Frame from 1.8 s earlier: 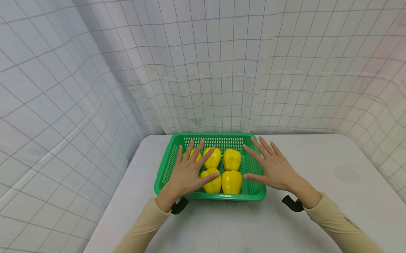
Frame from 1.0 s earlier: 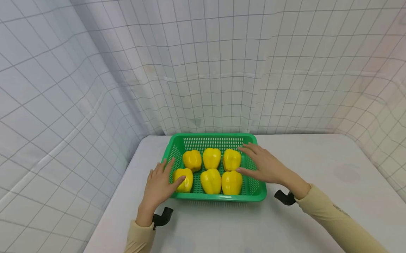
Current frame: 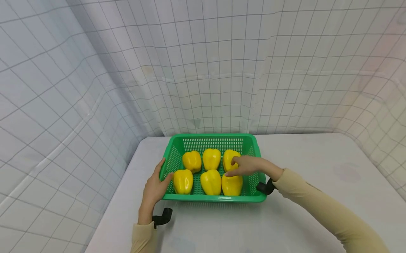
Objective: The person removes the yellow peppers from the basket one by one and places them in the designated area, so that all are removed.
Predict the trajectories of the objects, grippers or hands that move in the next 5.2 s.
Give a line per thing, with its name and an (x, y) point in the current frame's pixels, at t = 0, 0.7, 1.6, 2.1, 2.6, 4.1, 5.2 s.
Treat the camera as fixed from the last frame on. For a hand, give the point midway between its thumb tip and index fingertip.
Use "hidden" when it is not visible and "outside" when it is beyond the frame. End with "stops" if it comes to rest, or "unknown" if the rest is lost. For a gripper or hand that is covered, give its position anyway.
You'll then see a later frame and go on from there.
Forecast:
yellow bell pepper: (232, 184) (232, 184) (230, 184) (231, 183) (231, 179) (241, 153) (270, 140)
right hand: (222, 170) (221, 178) (222, 178) (221, 176) (222, 171) (236, 144) (266, 132)

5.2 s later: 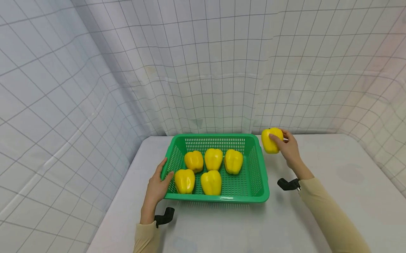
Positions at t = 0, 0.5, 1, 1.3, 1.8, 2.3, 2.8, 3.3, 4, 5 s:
yellow bell pepper: (272, 141) (276, 145) (277, 150) stops
right hand: (269, 132) (273, 138) (274, 142) (274, 143) unknown

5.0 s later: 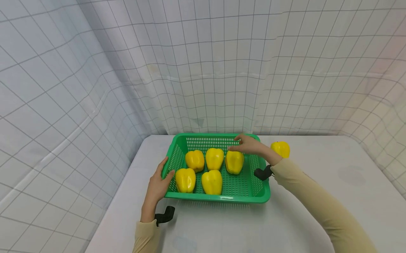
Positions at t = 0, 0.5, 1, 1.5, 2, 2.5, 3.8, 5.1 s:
yellow bell pepper: (235, 162) (235, 162) (235, 162) (235, 162) (235, 162) (235, 161) (235, 156) (241, 148)
right hand: (225, 144) (226, 148) (225, 152) (225, 153) (225, 155) (225, 153) (228, 148) (235, 141)

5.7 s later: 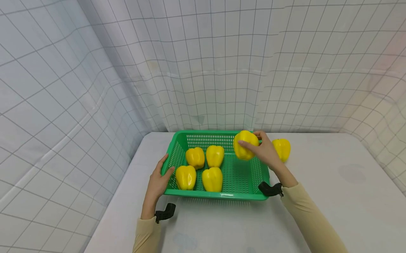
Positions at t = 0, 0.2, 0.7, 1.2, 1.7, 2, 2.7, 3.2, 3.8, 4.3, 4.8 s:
yellow bell pepper: (246, 145) (248, 145) (258, 142) (270, 140) (284, 140) (292, 140) (301, 141) (303, 146) (301, 150) stops
right hand: (240, 139) (243, 139) (253, 136) (265, 133) (280, 133) (287, 133) (298, 134) (301, 140) (298, 145) stops

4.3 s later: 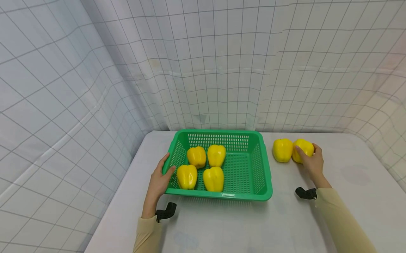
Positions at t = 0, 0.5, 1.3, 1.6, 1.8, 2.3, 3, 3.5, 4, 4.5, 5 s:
right hand: (300, 145) (301, 145) (277, 127) (249, 132) (232, 141) (213, 160) (206, 171) stops

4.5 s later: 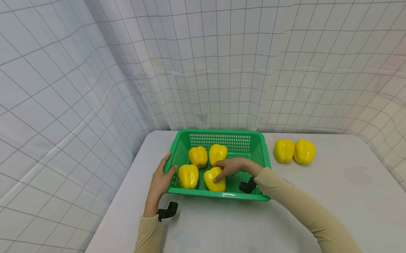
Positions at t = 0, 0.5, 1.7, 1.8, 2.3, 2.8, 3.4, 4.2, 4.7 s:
yellow bell pepper: (215, 179) (215, 179) (216, 171) (217, 171) (219, 166) (223, 162) (230, 159) (244, 154) (258, 148)
right hand: (207, 173) (207, 172) (210, 163) (210, 162) (215, 159) (220, 154) (226, 150) (241, 143) (255, 138)

